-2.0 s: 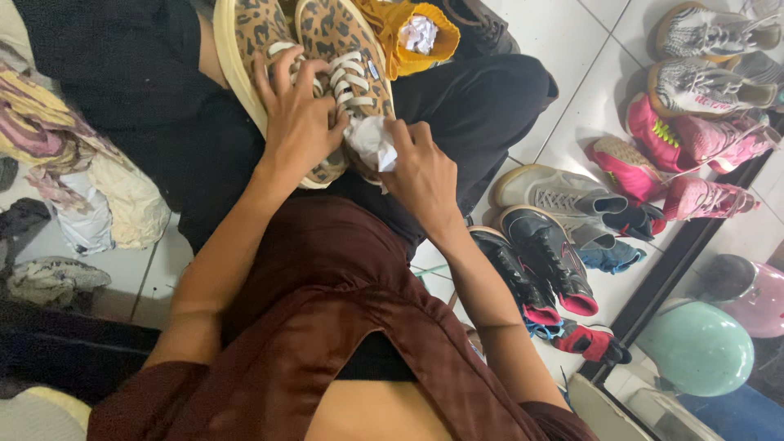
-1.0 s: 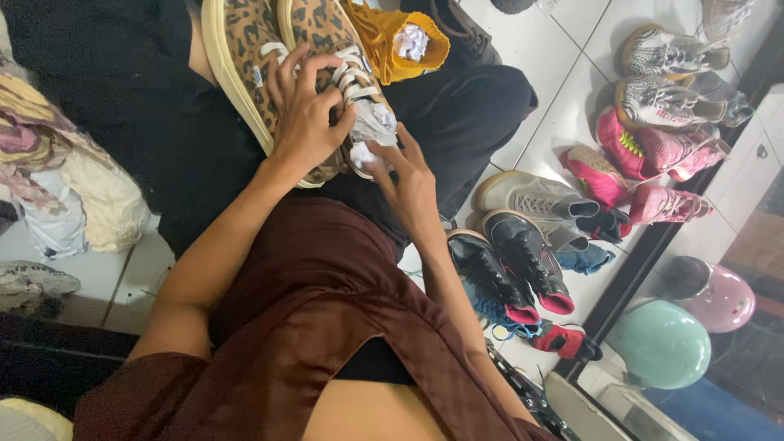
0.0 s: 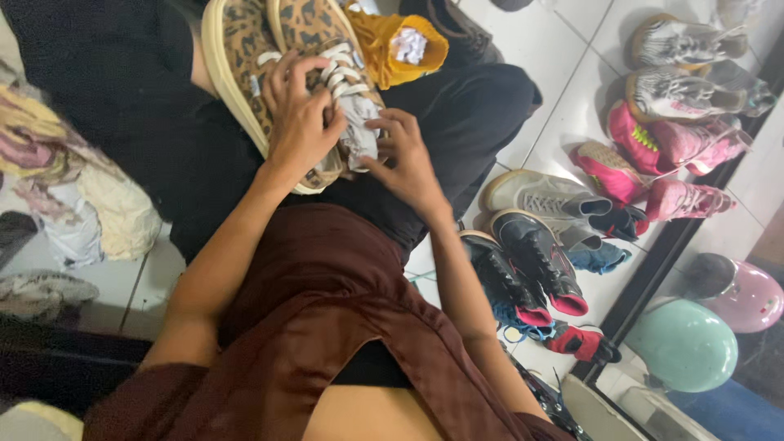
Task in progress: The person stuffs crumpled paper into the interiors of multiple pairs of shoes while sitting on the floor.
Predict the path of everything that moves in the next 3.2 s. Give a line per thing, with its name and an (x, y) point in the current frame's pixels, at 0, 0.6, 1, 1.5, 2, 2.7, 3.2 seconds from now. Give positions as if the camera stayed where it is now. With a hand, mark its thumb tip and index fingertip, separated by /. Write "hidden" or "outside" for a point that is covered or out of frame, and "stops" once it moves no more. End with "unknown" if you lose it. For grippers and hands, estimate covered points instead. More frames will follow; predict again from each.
left hand: (338, 102)/(323, 120) (334, 106)/(321, 120) (338, 116)/(323, 123) (336, 117)/(321, 125) (342, 115)/(325, 124) (345, 118)/(329, 123) (333, 115)/(320, 115)
right hand: (360, 152)/(368, 130) (380, 134)/(369, 91) (346, 142)/(375, 81) (358, 146)/(369, 81) (356, 130)/(374, 85) (371, 130)/(381, 106) (362, 125)/(371, 106)

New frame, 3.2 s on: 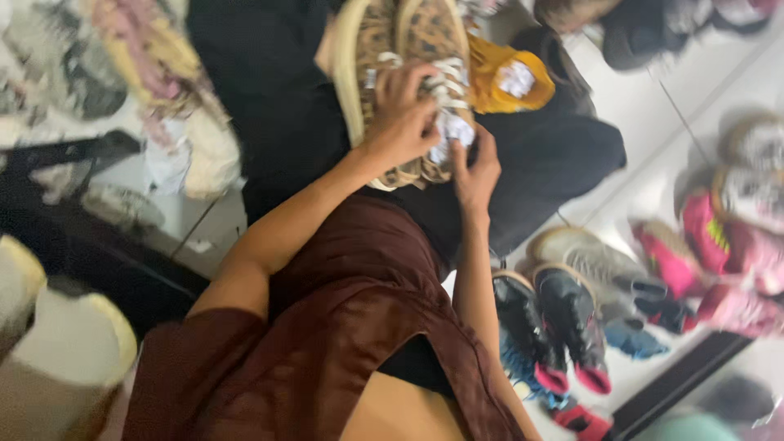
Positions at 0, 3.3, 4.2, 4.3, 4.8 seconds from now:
leopard-print sneaker: (439, 76) (435, 83) (486, 77) stops
crumpled white paper wad: (452, 132) (455, 147) (474, 135) stops
large crumpled white paper ball: hidden hidden (510, 184) (501, 186) (491, 211)
right hand: (459, 141)/(471, 125) (442, 159)/(473, 125) (533, 179)/(545, 133) (516, 181)/(535, 150) (499, 194)/(502, 188)

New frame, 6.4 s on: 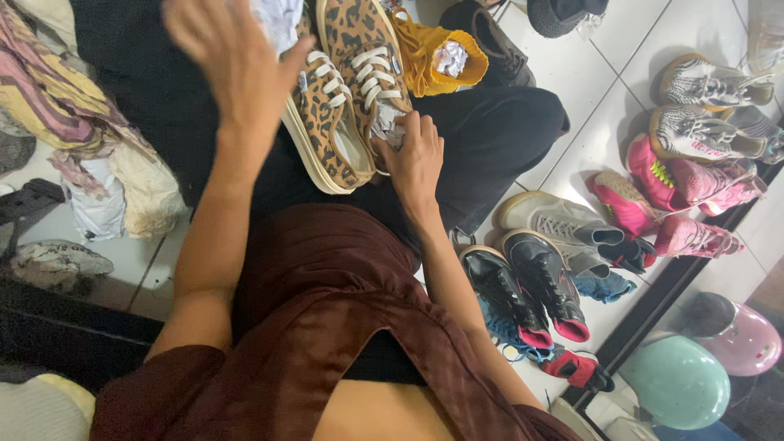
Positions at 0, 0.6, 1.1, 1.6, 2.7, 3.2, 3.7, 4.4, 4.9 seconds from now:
leopard-print sneaker: (368, 71) (368, 69) (366, 72) (377, 78) (368, 73) (381, 79) (373, 75) stops
crumpled white paper wad: (388, 123) (392, 122) (394, 135) (401, 137) (438, 151) (499, 123) (459, 123) stops
large crumpled white paper ball: (277, 21) (251, 21) stops
small crumpled white paper piece: hidden hidden hidden hidden hidden (385, 123) (406, 186) (396, 177) (394, 152)
left hand: (315, 38)/outside (372, 98)/(379, 66) (373, 83)/(376, 61) (380, 89)/(376, 62) (369, 109)/(378, 64) (407, 132)/(398, 54) (370, 96)/(380, 34) (365, 92)/(370, 35) (375, 116)/(378, 47)
right hand: (378, 143)/(400, 127) (391, 132)/(403, 129) (407, 154)/(417, 158) (434, 150)/(428, 137) (485, 176)/(489, 174) (460, 139)/(473, 135) (396, 140)/(403, 144) (378, 143)/(383, 125) (382, 120)/(378, 121)

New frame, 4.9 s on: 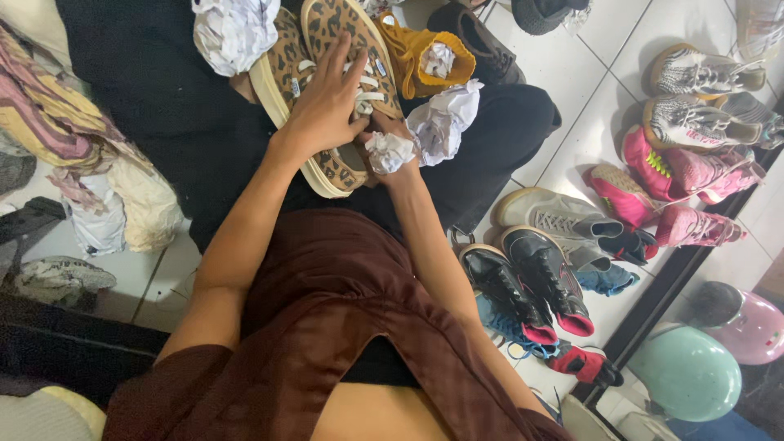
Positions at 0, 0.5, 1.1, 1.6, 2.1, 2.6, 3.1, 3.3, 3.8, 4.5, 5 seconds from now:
leopard-print sneaker: (355, 76) (360, 83) (364, 80) stops
crumpled white paper wad: (443, 121) (443, 121) (443, 121) (443, 121) (443, 121) (443, 121) (446, 117) (444, 116) (445, 113) (465, 136) (395, 162)
small crumpled white paper piece: (388, 152) (389, 174) (389, 182) (387, 181) (402, 175) (424, 201) hidden hidden hidden hidden hidden
left hand: (368, 116)/(367, 48) (373, 158)/(382, 67) (368, 108)/(389, 66) (365, 100)/(392, 80) (376, 141)/(401, 71) (385, 120)/(380, 104) (387, 107)/(382, 105) (388, 103)/(380, 112) (389, 104)/(381, 116) (387, 108)/(381, 109) (392, 108)/(384, 107)
right hand: (375, 121)/(371, 122) (379, 121)/(377, 141) (383, 122)/(388, 145) (380, 118)/(383, 148) (386, 115)/(392, 148) (416, 129)/(400, 123) (506, 90)/(493, 86) (466, 112)/(467, 104) (426, 160)/(443, 114) (465, 147)/(495, 133) (394, 193)/(394, 185)

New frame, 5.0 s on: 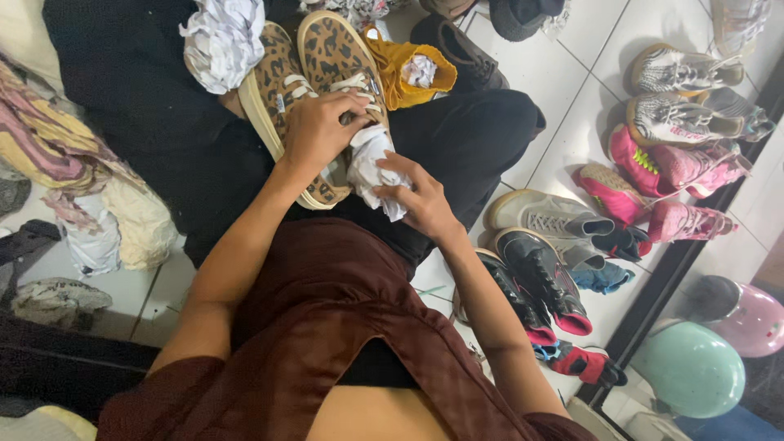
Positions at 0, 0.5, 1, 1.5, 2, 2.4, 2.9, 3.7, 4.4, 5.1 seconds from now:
crumpled white paper wad: (377, 169) (379, 146) (371, 147) (367, 137) (370, 133) (366, 135) (371, 133) (380, 132) stops
left hand: (372, 117)/(364, 117) (366, 115)/(360, 113) (366, 111)/(361, 107) (364, 112)/(360, 111) (365, 111)/(363, 101) (365, 110)/(359, 107) (354, 126)/(350, 104) (365, 132)/(377, 92) (379, 142)/(381, 89) (371, 145)/(381, 89)
right hand: (377, 200)/(377, 191) (380, 158)/(384, 148) (384, 171)/(370, 141) (372, 143)/(373, 129) (381, 163)/(385, 131) (386, 158)/(385, 152) (370, 144)/(399, 123) (377, 169)/(385, 158) (383, 168)/(388, 167) (376, 153)/(393, 109)

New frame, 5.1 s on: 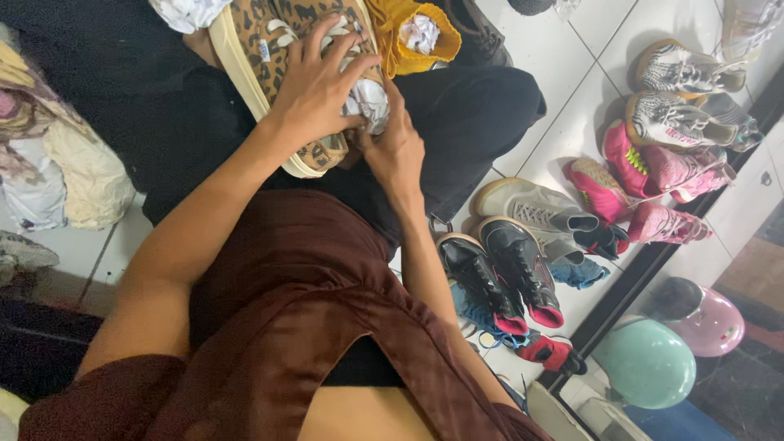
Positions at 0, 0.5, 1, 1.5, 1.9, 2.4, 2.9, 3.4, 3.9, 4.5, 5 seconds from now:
leopard-print sneaker: (347, 51) (349, 55) (339, 56) (333, 48) (402, 49) (478, 10) stops
crumpled white paper wad: (369, 104) (367, 104) (358, 102) (356, 98) (453, 110) (520, 35) stops
large crumpled white paper ball: (189, 11) (189, 11) (189, 11) (192, 4) outside outside (430, 121) (362, 157) (370, 174) stops
left hand: (359, 117)/(376, 54) (336, 97)/(368, 49) (322, 95)/(314, 17) (229, 21)/outside (198, 5)/outside (258, 27)/(287, 42) (398, 142)/(427, 167) (318, 94)/(294, 24) (278, 89)/(270, 14) (271, 86)/(269, 16) (276, 90)/(271, 19)
right hand: (364, 127)/(387, 79) (363, 121)/(385, 74) (357, 120)/(385, 79) (328, 116)/(365, 44) (419, 131)/(455, 49) (492, 54)/(543, 11) (499, 126)/(478, 66) (338, 180)/(353, 130) (304, 113)/(301, 100) (300, 99)/(303, 99) (299, 110)/(290, 99)

